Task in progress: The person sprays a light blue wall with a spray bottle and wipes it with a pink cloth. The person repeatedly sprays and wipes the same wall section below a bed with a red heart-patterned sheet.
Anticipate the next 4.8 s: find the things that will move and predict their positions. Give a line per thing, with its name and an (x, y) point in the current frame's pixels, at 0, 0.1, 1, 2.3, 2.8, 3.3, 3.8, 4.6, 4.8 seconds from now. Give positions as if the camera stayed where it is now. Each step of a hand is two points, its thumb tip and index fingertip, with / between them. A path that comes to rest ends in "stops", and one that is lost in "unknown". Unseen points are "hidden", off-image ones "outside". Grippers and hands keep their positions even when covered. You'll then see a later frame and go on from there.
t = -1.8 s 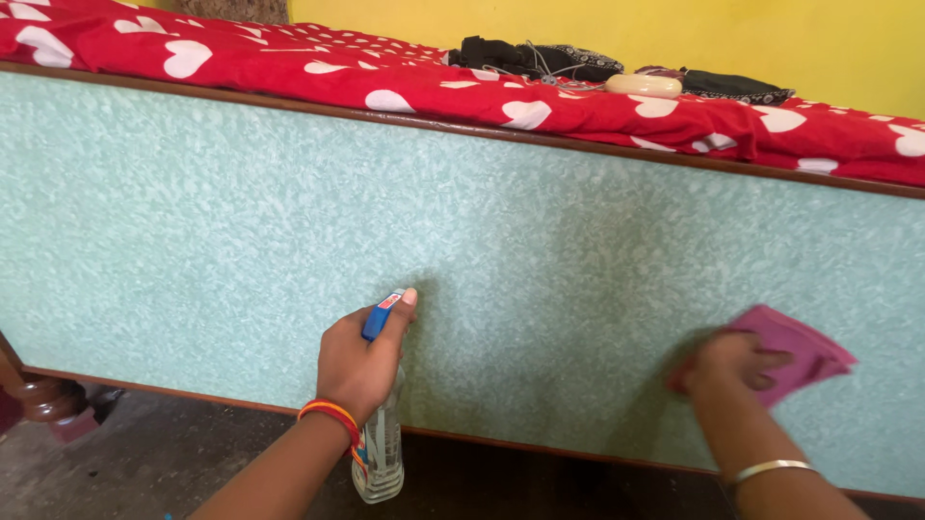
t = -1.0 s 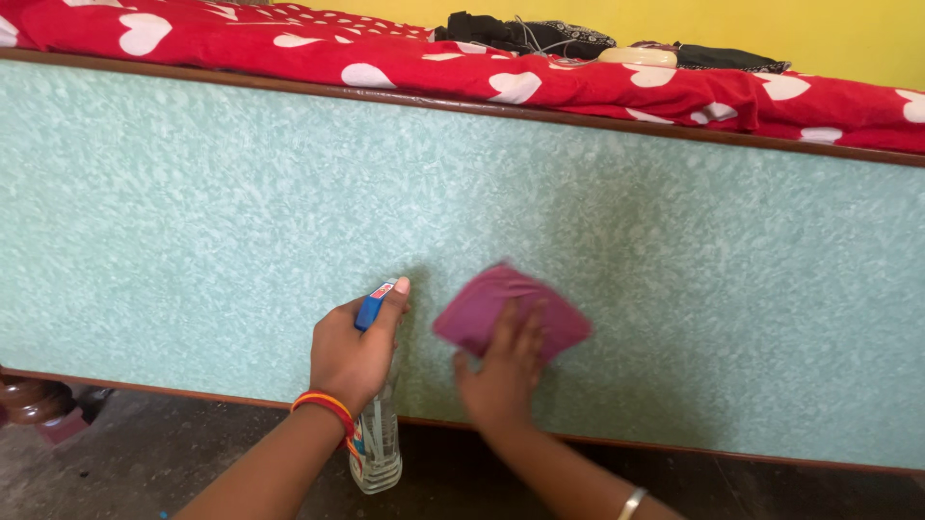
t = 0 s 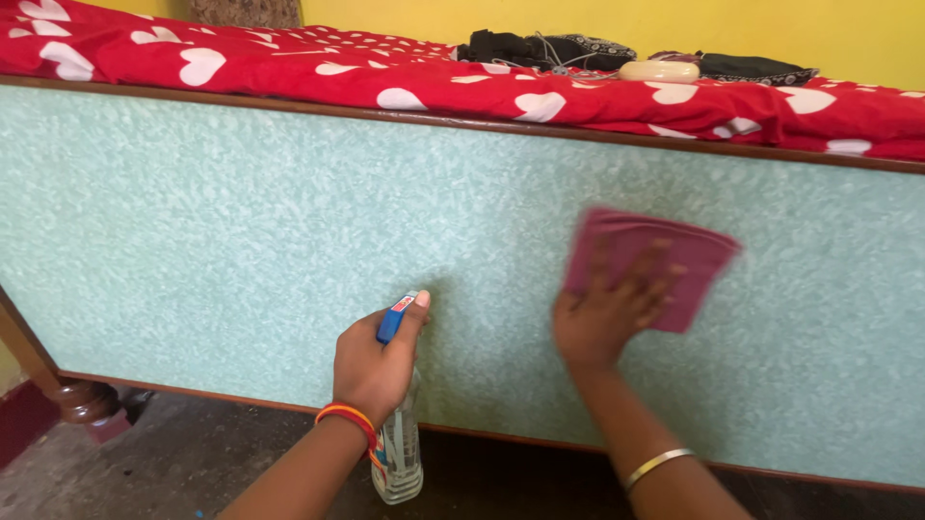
clear spray bottle with blue nozzle: (396, 404) (392, 409) (365, 408) (350, 417) (375, 412) (391, 410) (455, 410) (561, 421) (563, 426)
pink cloth: (647, 269) (567, 276) (757, 248) (404, 321) (720, 211) (872, 321) (545, 349) (853, 410) (855, 397)
left hand: (426, 297)/(425, 335) (420, 301)/(418, 338) (384, 300)/(387, 333) (375, 302)/(370, 345) (400, 299)/(390, 355) (420, 303)/(420, 339) (485, 308)/(473, 352) (594, 325)/(566, 369) (598, 329)/(570, 376)
right hand: (574, 289)/(608, 234) (520, 319)/(517, 263) (706, 248)/(765, 208) (395, 366)/(375, 341) (660, 239)/(701, 190) (873, 307)/outside (530, 376)/(521, 338) (843, 390)/(886, 415) (844, 383)/(875, 403)

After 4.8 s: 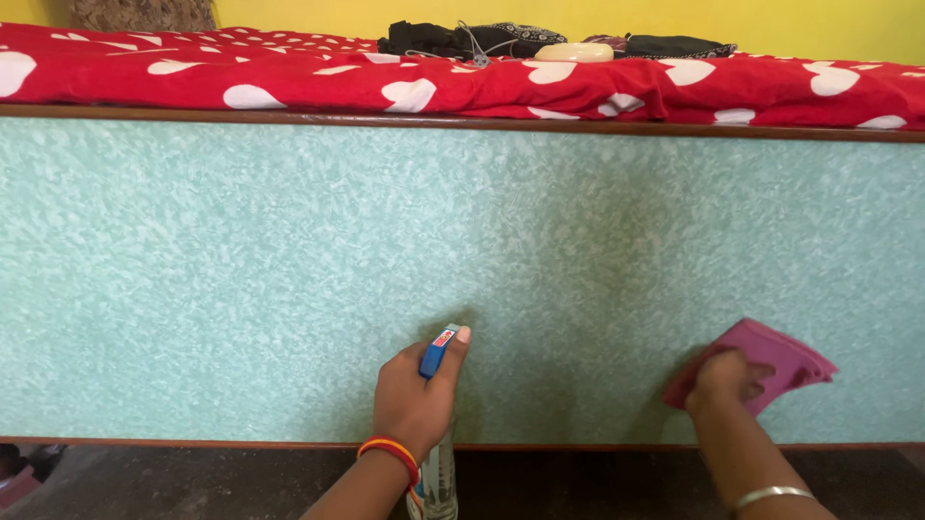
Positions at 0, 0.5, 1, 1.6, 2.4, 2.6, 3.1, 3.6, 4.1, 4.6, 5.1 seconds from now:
clear spray bottle with blue nozzle: (435, 438) (374, 440) (299, 445) (217, 444) (229, 432) (229, 433) (251, 433) (267, 438) (313, 432) (327, 430) (322, 435)
pink cloth: (752, 367) (502, 256) (384, 363) (686, 290) (421, 212) (312, 295) (382, 252) (706, 337) (504, 340) (513, 315) (775, 341)
left hand: (466, 332)/(448, 384) (403, 332)/(388, 383) (311, 330)/(325, 363) (222, 319)/(250, 353) (220, 316)/(254, 345) (219, 318)/(251, 340) (246, 314)/(276, 346) (273, 305)/(304, 344) (325, 303)/(350, 339) (331, 303)/(354, 326) (325, 311)/(349, 330)
right hand: (739, 355)/(771, 370) (450, 299)/(470, 251) (364, 419)/(346, 400) (647, 274)/(711, 257) (378, 272)/(366, 213) (313, 363)/(276, 337) (370, 310)/(341, 270) (662, 307)/(716, 302) (462, 329)/(514, 309) (446, 334)/(496, 292) (765, 309)/(787, 317)

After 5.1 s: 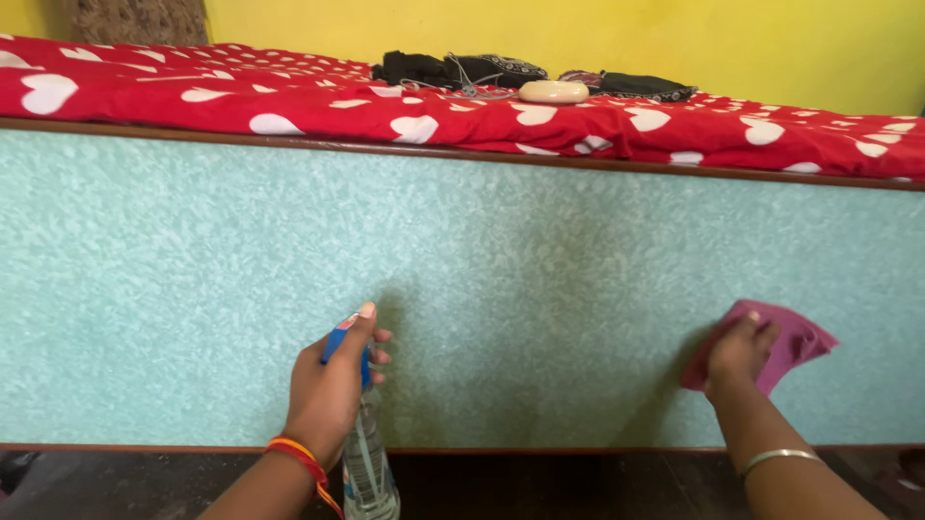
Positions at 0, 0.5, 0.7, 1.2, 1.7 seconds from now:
clear spray bottle with blue nozzle: (361, 425) (348, 422) (332, 424) (141, 484) outside
pink cloth: (762, 348) (711, 277) (616, 225) (313, 276) (379, 244)
left hand: (367, 308)/(383, 327) (356, 306)/(375, 340) (338, 308)/(360, 343) (138, 341)/(180, 384) outside
right hand: (754, 318)/(772, 326) (649, 259)/(698, 248) (534, 247)/(575, 209) (300, 348)/(282, 311) (345, 281)/(348, 224)

